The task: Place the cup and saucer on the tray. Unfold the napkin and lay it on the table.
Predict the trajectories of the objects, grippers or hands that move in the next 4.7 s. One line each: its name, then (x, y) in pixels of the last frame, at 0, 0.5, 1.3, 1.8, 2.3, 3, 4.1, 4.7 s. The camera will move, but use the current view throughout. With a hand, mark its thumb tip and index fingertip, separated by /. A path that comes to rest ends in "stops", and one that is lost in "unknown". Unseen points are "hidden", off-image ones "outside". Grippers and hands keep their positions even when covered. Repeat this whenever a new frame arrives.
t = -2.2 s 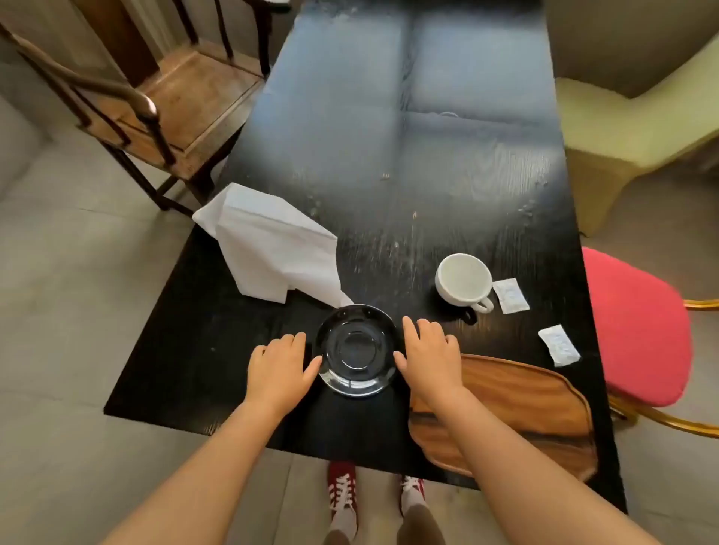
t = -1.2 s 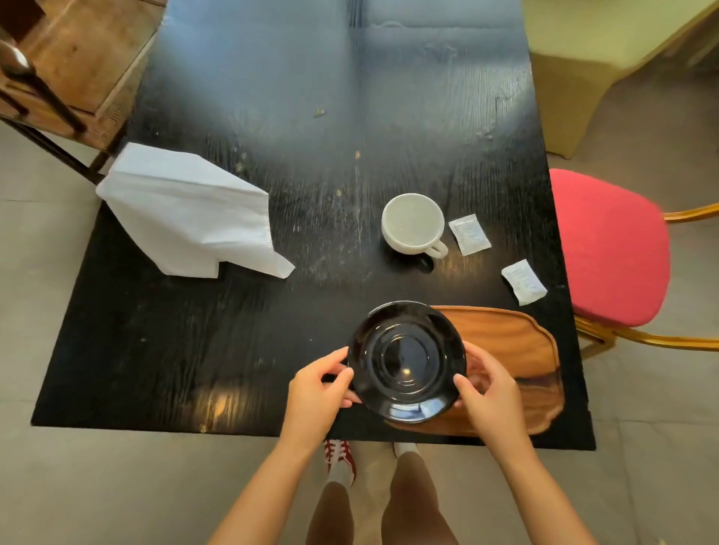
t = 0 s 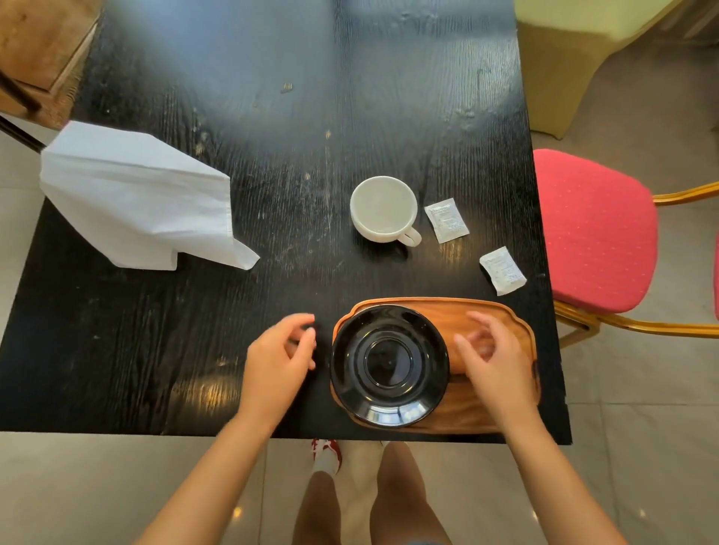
white cup: (383, 209) (383, 209) (373, 254) (386, 357) (388, 364) (387, 364) hidden (377, 364)
left hand: (310, 334)/(315, 315) (340, 249)/(363, 213) (345, 267)/(347, 239) (353, 370)/(351, 338) (354, 373)/(350, 338) (350, 372)/(344, 340) (52, 246)/(56, 222) (158, 260)/(159, 239)
right hand: (455, 335)/(466, 309) (419, 242)/(407, 215) (405, 248)/(395, 228) (418, 355)/(413, 328) (421, 370)/(419, 346) (423, 366)/(419, 343) (136, 235)/(123, 187) (213, 233)/(215, 243)

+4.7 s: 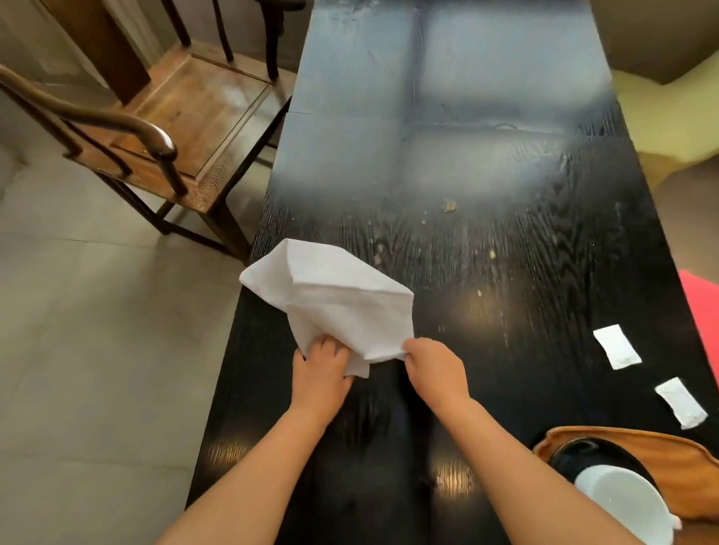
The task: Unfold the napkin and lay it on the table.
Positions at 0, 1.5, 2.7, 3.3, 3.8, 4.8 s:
white cloth napkin: (337, 301) (445, 403) (389, 184) (366, 312) (366, 375) (371, 404)
left hand: (350, 368)/(347, 345) (455, 337)/(400, 273) outside (223, 383)/(232, 377) (253, 504)/(260, 495) (362, 494)/(359, 447)
right hand: (414, 350)/(410, 358) (444, 260)/(479, 299) outside (533, 402)/(528, 401) (469, 520)/(458, 515) (381, 498)/(389, 453)

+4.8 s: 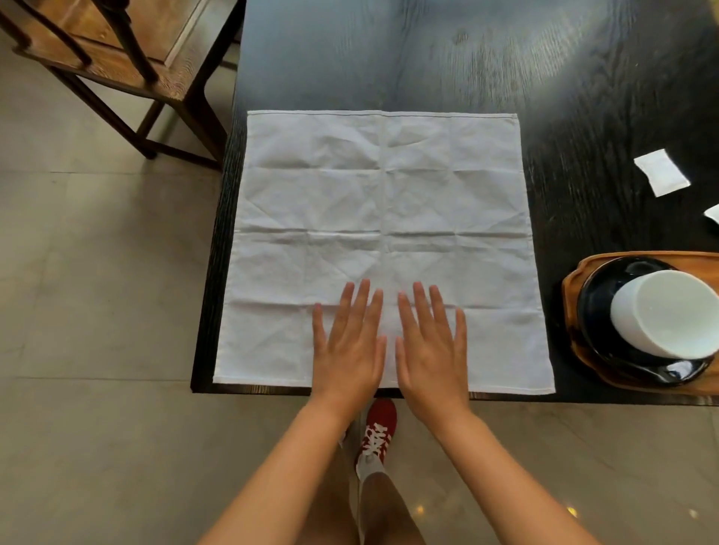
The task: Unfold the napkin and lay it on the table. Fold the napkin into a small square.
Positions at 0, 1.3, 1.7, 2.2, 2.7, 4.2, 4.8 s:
white cloth napkin: (382, 245) (381, 244) (379, 250) (381, 254) (381, 239) (377, 283) (377, 242)
left hand: (378, 332)/(372, 287) (298, 200)/(285, 163) (368, 179)/(365, 140) (290, 142)/(288, 107) (314, 351)/(306, 301) (245, 373)/(244, 377) (275, 176)/(275, 178)
right hand: (399, 333)/(405, 289) (476, 201)/(504, 166) (388, 175)/(392, 137) (467, 134)/(489, 99) (466, 353)/(466, 300) (529, 386)/(517, 383) (485, 180)/(485, 182)

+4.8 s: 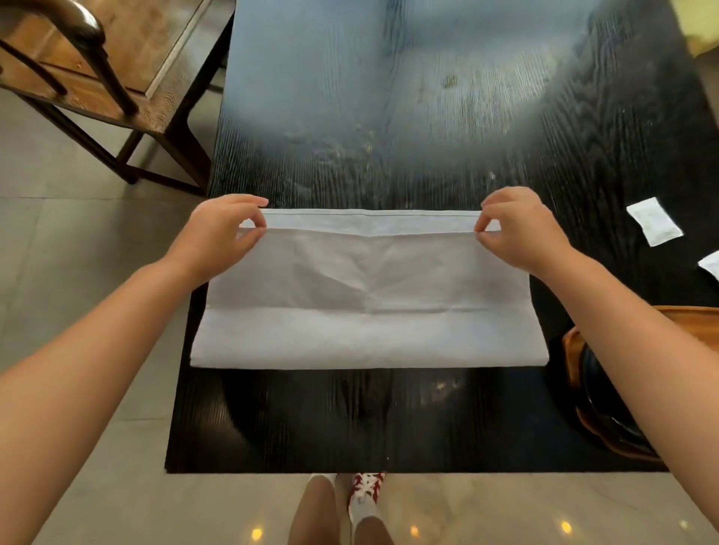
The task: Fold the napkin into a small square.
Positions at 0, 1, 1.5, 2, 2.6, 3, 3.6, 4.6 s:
white cloth napkin: (368, 292) (372, 340) stops
left hand: (259, 229)/(259, 231) (259, 257)/(264, 254) (363, 299)/(362, 261) (251, 292)/(231, 252) (336, 376)/(318, 324) (295, 377)/(265, 328) stops
right hand: (480, 232)/(479, 234) (485, 259)/(481, 256) (395, 296)/(402, 257) (480, 289)/(501, 250) (481, 289)/(501, 250) (483, 287)/(508, 249) (396, 388)/(408, 336) (524, 392)/(547, 377)

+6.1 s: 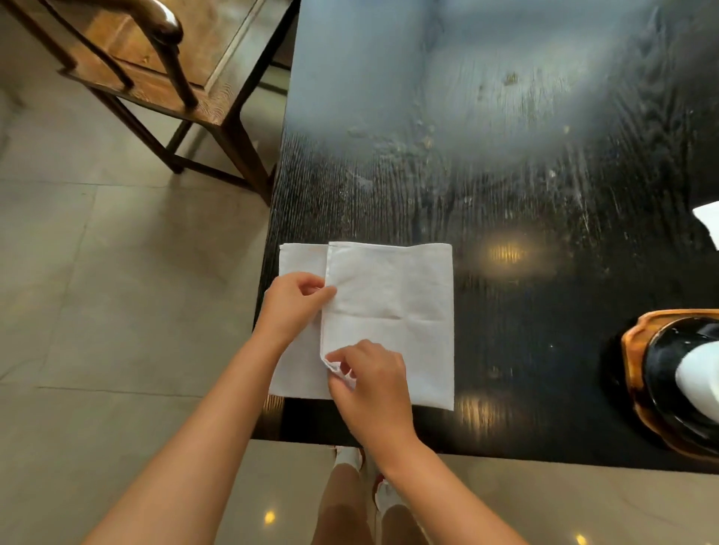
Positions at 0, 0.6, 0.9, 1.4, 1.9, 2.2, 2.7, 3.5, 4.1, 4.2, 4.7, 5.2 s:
white cloth napkin: (376, 321) (351, 322) (351, 322) (460, 364) (458, 364) (457, 364) (460, 364) (456, 363) (450, 377) (449, 398) (454, 408) (456, 366)
left hand: (332, 291)/(331, 289) (277, 288)/(283, 288) (278, 284)/(282, 286) (388, 317)/(386, 306) (403, 321)/(396, 278) (403, 320)/(397, 278) (401, 321)/(396, 277) (419, 402)/(415, 351) (363, 445)/(390, 396) (358, 450)/(386, 412) (380, 430)/(379, 413) (373, 380)/(375, 383)
right hand: (328, 371)/(324, 359) (281, 385)/(272, 379) (299, 364)/(303, 319) (426, 418)/(434, 364) (428, 316)/(444, 274) (507, 321)/(534, 282) (449, 399)/(465, 349) (491, 399)/(515, 350) (526, 474)/(511, 411) (532, 481)/(513, 426) (526, 438)/(524, 428) (532, 389)/(536, 408)

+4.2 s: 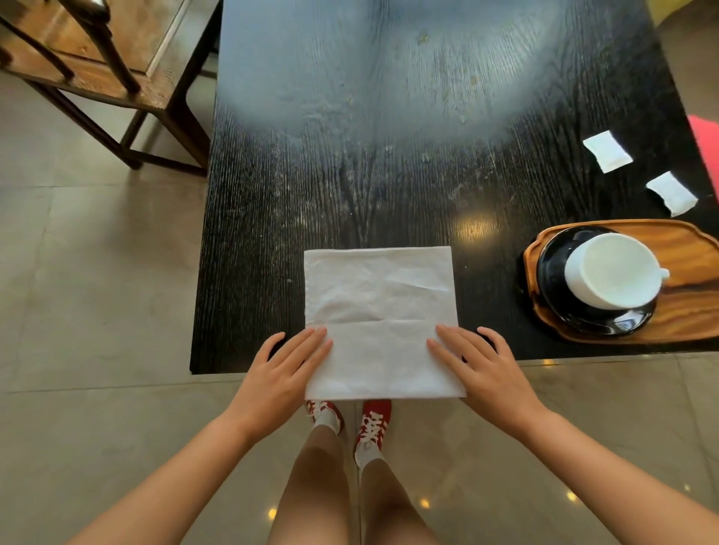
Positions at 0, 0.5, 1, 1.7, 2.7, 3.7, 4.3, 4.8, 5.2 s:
white cloth napkin: (381, 321) (381, 325) (381, 290) (380, 286) (380, 284) (361, 295) (360, 292) (362, 261) (358, 254)
left hand: (301, 373)/(324, 338) (315, 349)/(317, 338) (309, 310)/(310, 313) (318, 289)/(300, 260) (333, 277)/(333, 240) (365, 265)/(366, 230) (328, 316)/(339, 296) (326, 290)/(331, 283) (323, 268)/(326, 273)
right hand: (458, 386)/(437, 338) (445, 344)/(441, 335) (448, 302)/(451, 318) (444, 284)/(459, 269) (411, 302)/(426, 261) (398, 361)/(379, 341) (382, 359)/(382, 325) (386, 287)/(394, 291) (383, 255)/(390, 272)

